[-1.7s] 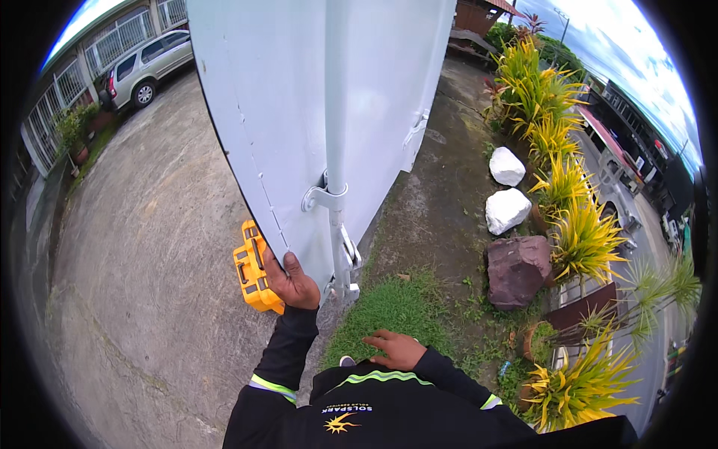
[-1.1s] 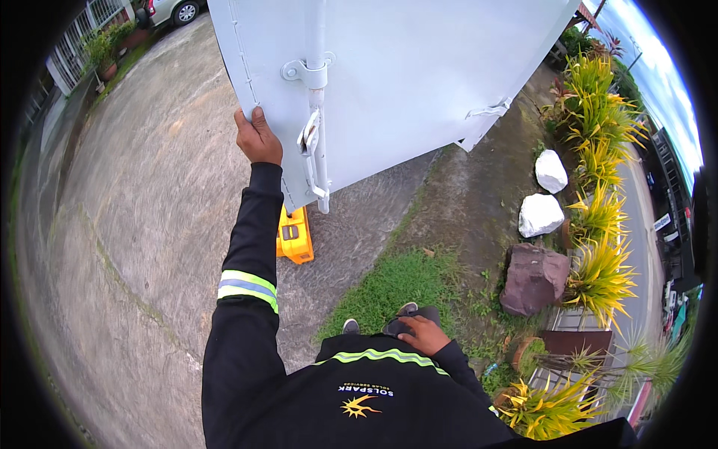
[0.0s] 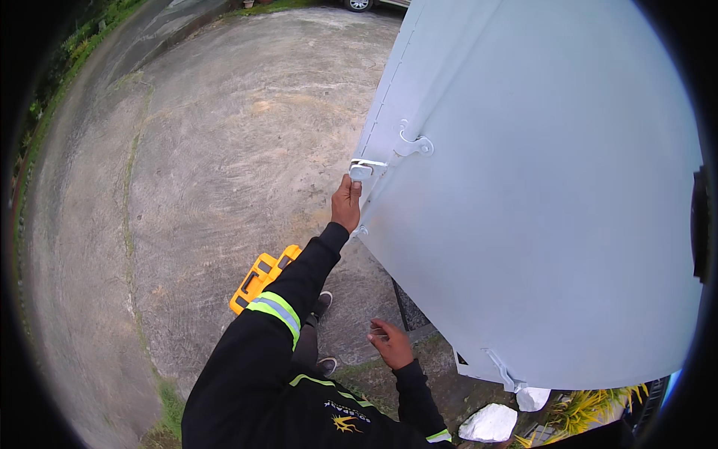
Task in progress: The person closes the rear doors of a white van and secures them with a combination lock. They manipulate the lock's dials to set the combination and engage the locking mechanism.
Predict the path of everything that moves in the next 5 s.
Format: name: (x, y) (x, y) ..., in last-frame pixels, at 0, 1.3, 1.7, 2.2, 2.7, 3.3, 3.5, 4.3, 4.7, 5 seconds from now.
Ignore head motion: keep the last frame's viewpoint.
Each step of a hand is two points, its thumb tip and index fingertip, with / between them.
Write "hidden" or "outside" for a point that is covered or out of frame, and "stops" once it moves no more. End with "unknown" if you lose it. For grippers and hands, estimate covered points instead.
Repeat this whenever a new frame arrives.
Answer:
white van door with locking rod: (527, 191) (557, 206) (549, 211) (543, 212) (548, 227) (544, 227) (526, 209) (499, 200) (494, 200) (493, 176)
white door locking lever: (361, 171) (431, 194) (439, 202) (426, 245) (417, 250) (409, 259) (402, 258) (427, 150) (446, 129) (431, 126)
silver combination padlock: hidden (433, 131) (433, 131) (433, 131) (434, 124) (429, 118) (438, 128) (424, 97) (416, 81) (421, 93)
left hand: (358, 181)/(357, 188) (418, 189)/(421, 185) (430, 188)/(433, 185) (427, 145)/(427, 134) (431, 125)/(434, 122) (439, 125)/(438, 124) (446, 133)/(442, 130) (406, 127)/(402, 127) (436, 67)/(427, 91) (433, 98)/(425, 103)
right hand: (370, 336)/(373, 320) (417, 187)/(423, 186) (431, 183)/(438, 185) (432, 186)/(435, 189) (430, 189)/(429, 191) (424, 192)/(422, 195) (423, 185)/(419, 189) (435, 141)/(431, 145) (453, 128)/(449, 126) (446, 131)/(441, 125)

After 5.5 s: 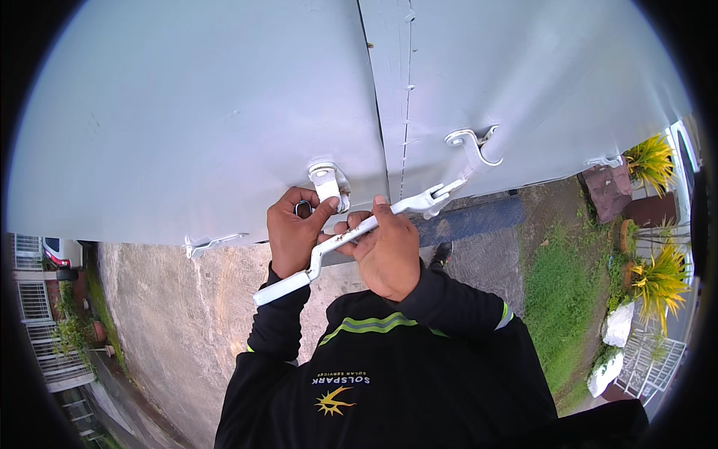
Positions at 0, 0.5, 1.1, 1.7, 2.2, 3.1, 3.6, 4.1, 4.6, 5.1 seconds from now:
white van door with locking rod: (522, 90) (559, 61) (543, 77) (539, 99) (537, 98) (544, 79) (542, 83) (513, 79) (558, 77) (558, 77)
white door locking lever: (353, 232) (353, 225) (361, 214) (358, 198) (345, 199) (335, 195) (334, 192) (342, 192) (340, 187) (340, 187)
white pivoting hasp: (326, 184) (276, 187) (295, 187) (344, 180) (345, 179) (337, 191) (336, 190) (336, 190) (336, 190) (346, 184)
silver combination padlock: (303, 209) (268, 202) hidden hidden hidden hidden hidden hidden (292, 264) (348, 277)
left hand: (331, 200)/(319, 207) (302, 196)/(287, 211) (322, 193)/(292, 194) (349, 228)/(308, 193) (250, 217)/(243, 216) (270, 190)/(267, 193) (279, 217)/(265, 205) (297, 213)/(277, 199) (298, 256)/(284, 238) (355, 270)/(360, 271)
right hand: (381, 199)/(363, 214) (374, 198)/(367, 215) (367, 195)/(358, 208) (363, 185)/(364, 221) (361, 186)/(366, 217) (381, 186)/(384, 212) (320, 273)/(338, 271) (237, 230)/(256, 233) (368, 219)/(370, 215) (369, 200)/(372, 208)

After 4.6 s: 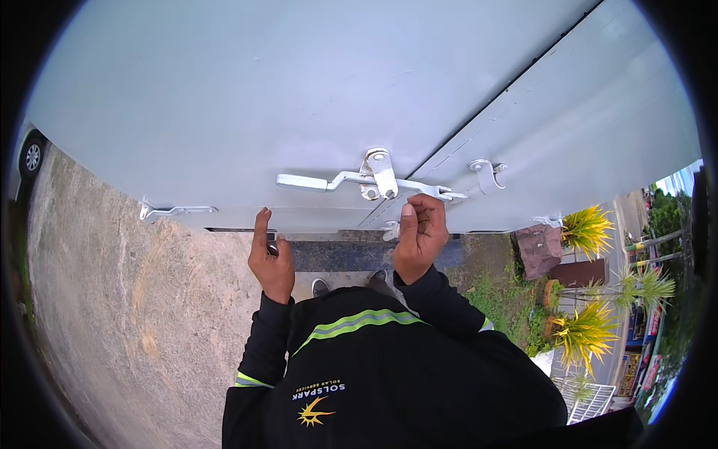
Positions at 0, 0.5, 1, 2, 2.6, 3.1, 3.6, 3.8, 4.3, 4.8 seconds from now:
silver combination padlock: (273, 246) (315, 275) (346, 248) hidden (367, 220) (364, 205) (382, 212) (385, 209) (382, 214) (377, 204)
left hand: (280, 240)/(272, 217) (325, 269)/(327, 272) (346, 237)/(347, 230) (369, 212)/(368, 194) (362, 236)/(355, 217) (359, 223)/(348, 208) (378, 230)/(372, 213) (384, 230)/(383, 218) (373, 209)/(381, 203) (370, 212)/(371, 195)
right hand: (399, 205)/(398, 203) (386, 195)/(383, 203) (387, 197)/(379, 200) (358, 235)/(366, 210) (372, 229)/(363, 217) (392, 196)/(367, 200) (392, 197)/(381, 197) (390, 198)/(395, 187) (391, 199)/(388, 190) (392, 202)/(393, 194)

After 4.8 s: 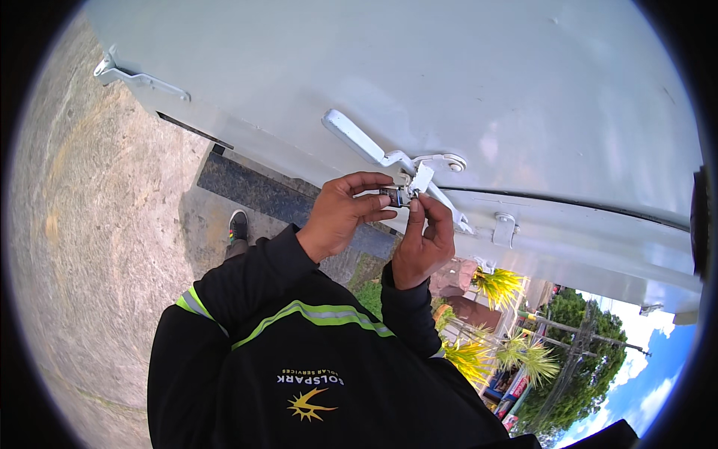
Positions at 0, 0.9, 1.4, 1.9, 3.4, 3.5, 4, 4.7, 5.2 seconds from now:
left hand: (385, 201)/(390, 181) (386, 214)/(389, 178) (385, 215)/(390, 183) (393, 216)/(393, 187) (381, 199)/(390, 196) (384, 201)/(394, 197) (388, 193)/(402, 187) (384, 196)/(396, 181) (385, 201)/(397, 179)

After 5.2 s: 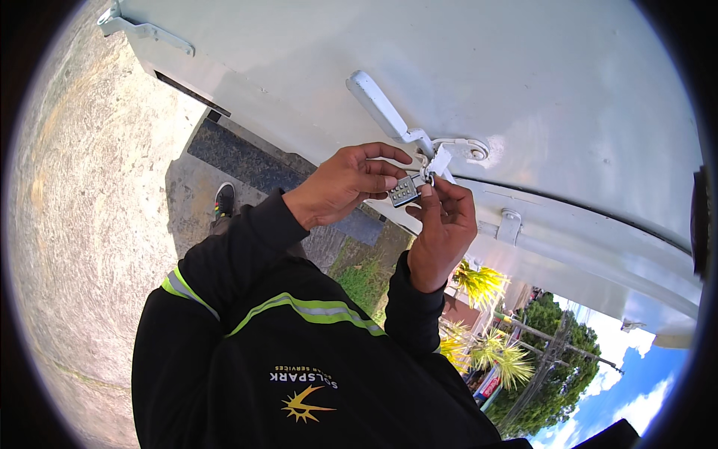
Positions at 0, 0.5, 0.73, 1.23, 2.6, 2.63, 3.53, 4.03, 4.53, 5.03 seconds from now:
left hand: (395, 182)/(408, 161) (392, 183)/(404, 166) (396, 181)/(406, 172) (405, 187)/(412, 167) (398, 183)/(407, 171) (398, 184)/(406, 173) (391, 194)/(398, 180) (388, 193)/(394, 181) (395, 192)/(396, 183) (400, 187)/(400, 182)
right hand: (425, 187)/(434, 181) (424, 190)/(435, 179) (419, 190)/(432, 179) (421, 193)/(435, 180) (402, 206)/(401, 207) (401, 207)/(400, 207) (395, 202)/(392, 207) (395, 203)/(391, 216) (398, 198)/(393, 209) (408, 193)/(406, 205)

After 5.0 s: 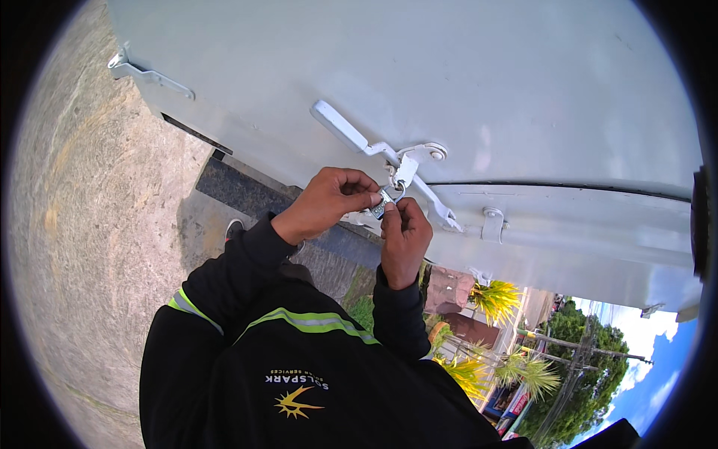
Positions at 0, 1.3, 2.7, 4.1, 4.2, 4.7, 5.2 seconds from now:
silver combination padlock: (381, 203) (378, 198) (376, 199) (376, 200) (375, 201) (349, 194) (340, 194)
left hand: (377, 199)/(379, 195) (370, 205)/(379, 190) (372, 215)/(379, 176) (374, 195)/(382, 193) (372, 193)/(381, 192) (350, 177)/(358, 186) (337, 181)/(346, 182)
right hand: (388, 205)/(388, 216) (389, 200)/(385, 191) (391, 199)/(384, 182) (308, 292)/(315, 295) (310, 299)/(317, 303) (306, 277)/(307, 280) (305, 280)/(307, 281)

